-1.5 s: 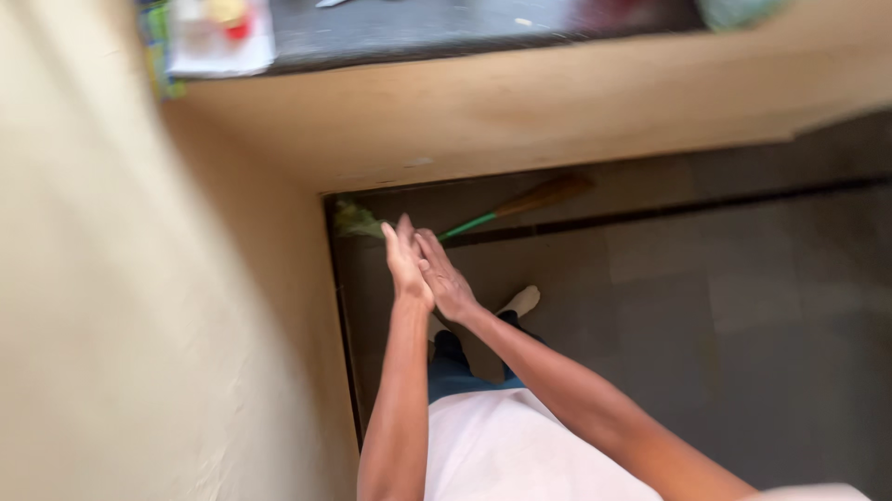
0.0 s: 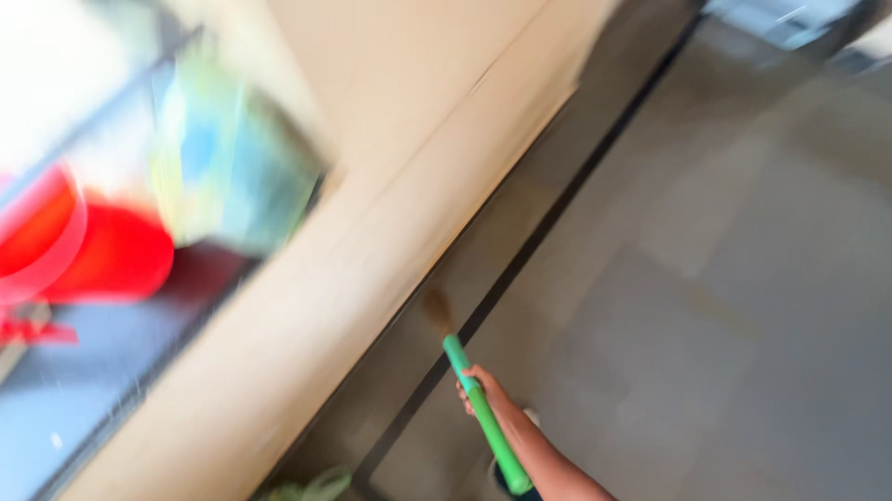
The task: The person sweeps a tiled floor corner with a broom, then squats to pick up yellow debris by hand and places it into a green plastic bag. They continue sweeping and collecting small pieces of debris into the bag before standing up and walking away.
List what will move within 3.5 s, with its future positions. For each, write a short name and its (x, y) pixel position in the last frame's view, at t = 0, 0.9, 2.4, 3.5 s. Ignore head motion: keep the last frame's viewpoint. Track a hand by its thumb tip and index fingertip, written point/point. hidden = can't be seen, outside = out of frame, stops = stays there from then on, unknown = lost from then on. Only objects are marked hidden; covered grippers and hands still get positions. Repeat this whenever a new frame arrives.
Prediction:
grass broom with green handle: (454, 351) (579, 249) outside outside
left hand: (433, 453)/(397, 417) (581, 224)/(568, 209) outside outside
right hand: (462, 368)/(457, 383) (624, 267)/(612, 263) outside outside

